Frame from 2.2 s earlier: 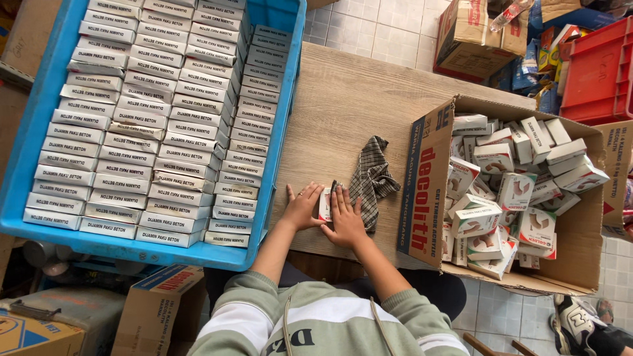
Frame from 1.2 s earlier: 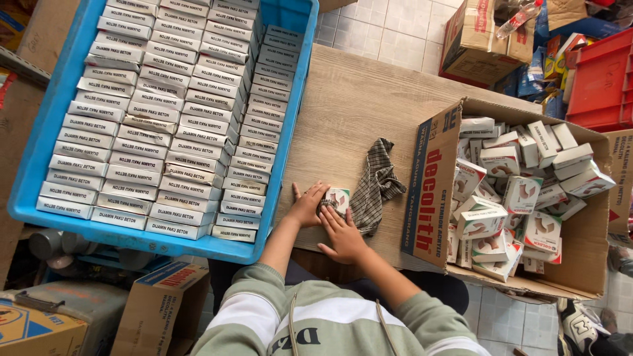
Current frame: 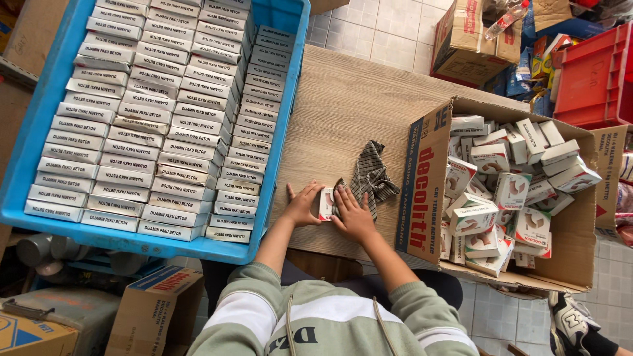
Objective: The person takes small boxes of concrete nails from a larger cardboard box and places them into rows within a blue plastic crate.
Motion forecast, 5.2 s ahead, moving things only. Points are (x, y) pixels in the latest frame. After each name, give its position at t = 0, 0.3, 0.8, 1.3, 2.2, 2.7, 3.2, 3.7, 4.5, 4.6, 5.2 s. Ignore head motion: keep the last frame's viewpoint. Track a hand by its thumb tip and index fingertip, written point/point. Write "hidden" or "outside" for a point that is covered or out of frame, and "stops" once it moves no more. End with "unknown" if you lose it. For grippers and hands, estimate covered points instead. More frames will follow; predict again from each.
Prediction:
dark plaid cloth: (371, 178) (369, 187) (367, 183) (367, 181) (377, 167) (373, 181) (375, 182) (376, 186) (396, 196) stops
small white nail box: (329, 203) (332, 204) (324, 197) (324, 196) (329, 197) (329, 198) (329, 197) (329, 201) (289, 54) (276, 37) (278, 21)
left hand: (319, 225)/(325, 186) (319, 225)/(325, 186) (326, 218)/(327, 177) (322, 221)/(326, 180) (327, 224)/(320, 176) (320, 220)/(319, 182) (317, 219)/(319, 183) (321, 223)/(319, 184) (305, 84)/(260, 45) (285, 57)/(246, 23) (266, 42)/(266, 17)
right hand: (327, 218)/(333, 193) (342, 240)/(327, 220) (334, 222)/(323, 201) (335, 222)/(317, 204) (353, 203)/(344, 183) (331, 241)/(322, 200) (328, 229)/(313, 204) (342, 239)/(331, 212) (311, 78)/(312, 55) (296, 53)/(295, 29) (292, 27)/(292, 19)

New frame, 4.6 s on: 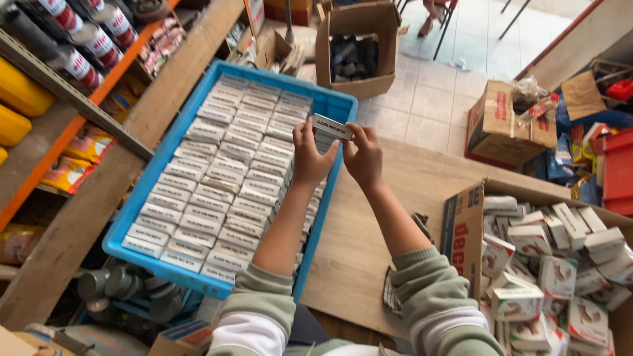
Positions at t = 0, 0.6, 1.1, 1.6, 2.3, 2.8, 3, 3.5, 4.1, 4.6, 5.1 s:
dark plaid cloth: (396, 282) (396, 282) (396, 282) (396, 282) (396, 282) (396, 282) (396, 282) (420, 257) (415, 260) (416, 254) (415, 255)
small white nail box: (332, 129) (332, 113) (331, 119) (329, 114) stops
small white nail box: (517, 304) (517, 304) (517, 304) (517, 304) (526, 304) (536, 301) (496, 280) (361, 261) (363, 265) stops
left hand: (337, 143)/(311, 118) (320, 127)/(322, 109) (316, 136)/(323, 108) (401, 185)/(412, 173) (498, 294)/(540, 298) (501, 306)/(551, 281) (470, 300)/(498, 251) (355, 280)/(354, 240) (350, 286)/(358, 246) stops
right hand: (346, 140)/(347, 123) (342, 117)/(343, 111) (339, 116)/(337, 111) (370, 205)/(372, 196) (492, 321)/(543, 307) (511, 320)/(553, 295) (485, 307)/(523, 275) (386, 288)/(382, 271) (346, 303)/(355, 264) (351, 304)/(352, 268) (351, 293)/(352, 265)

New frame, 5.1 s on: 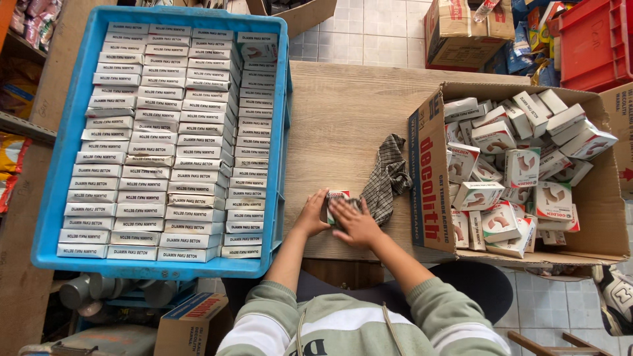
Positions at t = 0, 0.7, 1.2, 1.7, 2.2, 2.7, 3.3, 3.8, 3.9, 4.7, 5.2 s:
left hand: (329, 227)/(329, 187) (329, 226)/(329, 187) (329, 227)/(329, 187) (329, 228)/(329, 187) (328, 226)/(329, 188) (329, 227)/(329, 188) (336, 227)/(336, 184) (333, 227)/(329, 187) (334, 225)/(326, 186) (346, 229)/(340, 181) (334, 226)/(333, 187)
right hand: (331, 234)/(328, 207) (325, 228)/(323, 205) (327, 230)/(324, 208) (329, 231)/(326, 207) (329, 234)/(323, 211) (335, 230)/(324, 211) (351, 221)/(335, 204) (341, 213)/(323, 196) (338, 210)/(321, 192) (371, 222)/(359, 208) (344, 220)/(337, 195)

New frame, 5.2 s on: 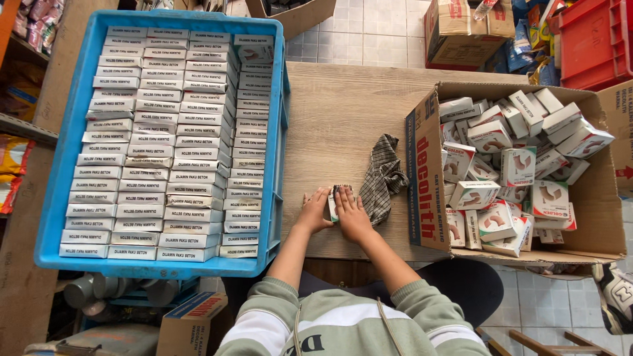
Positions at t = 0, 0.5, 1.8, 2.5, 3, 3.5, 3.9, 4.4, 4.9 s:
dark plaid cloth: (382, 178) (381, 179) (376, 178) (376, 186) (381, 188) (378, 182) (323, 211) stops
small white nail box: (337, 203) (339, 201) (335, 201) (338, 201) (335, 208) (333, 210) (334, 183) (249, 74) (232, 42)
left hand: (333, 226)/(331, 187) (331, 224)/(330, 187) (339, 224)/(335, 181) (342, 225)/(337, 177) (335, 230)/(330, 190) (334, 230)/(330, 192) (348, 201)/(321, 171) (273, 94)/(235, 75) (251, 61)/(231, 46)
right hand: (342, 220)/(334, 195) (342, 226)/(326, 204) (346, 220)/(331, 196) (363, 235)/(348, 217) (347, 240)/(332, 210) (345, 228)/(332, 198) (344, 197)/(348, 173) (276, 90)/(269, 74) (257, 56)/(257, 51)

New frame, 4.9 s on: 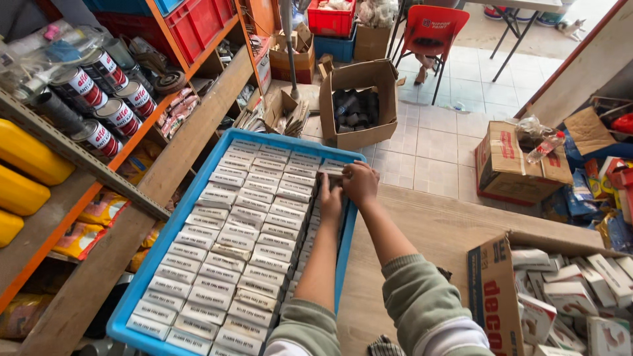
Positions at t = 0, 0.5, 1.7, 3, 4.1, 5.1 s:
dark plaid cloth: (386, 347) (386, 347) (386, 347) outside (454, 312) (449, 313)
small white nail box: (334, 170) (333, 184) (332, 194) stops
small white nail box: hidden hidden outside (457, 313) (405, 321) (396, 325)
left hand: (340, 181)/(324, 167) (338, 185)/(321, 173) (553, 354)/(579, 346) (451, 340)/(442, 289) (410, 351)/(385, 300) (388, 354)/(395, 307)
right hand: (343, 176)/(343, 172) (343, 181)/(343, 179) outside/(550, 352) outside/(458, 345) (440, 351)/(437, 334) outside/(400, 325)

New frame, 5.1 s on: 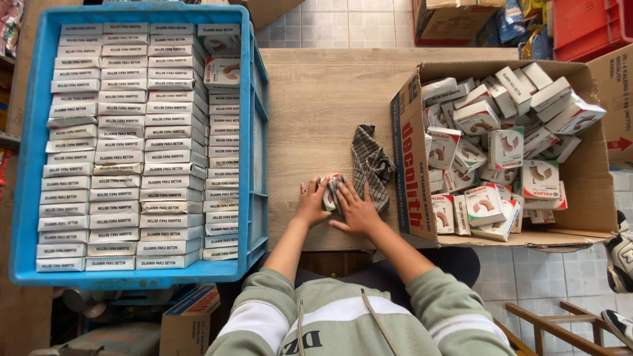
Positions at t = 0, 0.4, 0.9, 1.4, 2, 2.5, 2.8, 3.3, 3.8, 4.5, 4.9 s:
right hand: (328, 226)/(335, 191) (330, 238)/(327, 201) (330, 234)/(326, 200) (330, 227)/(323, 199) (326, 210)/(327, 183) (320, 208)/(324, 182) (343, 221)/(328, 213) (339, 217)/(323, 194) (344, 210)/(322, 192) (342, 211)/(327, 189) (383, 220)/(374, 195)

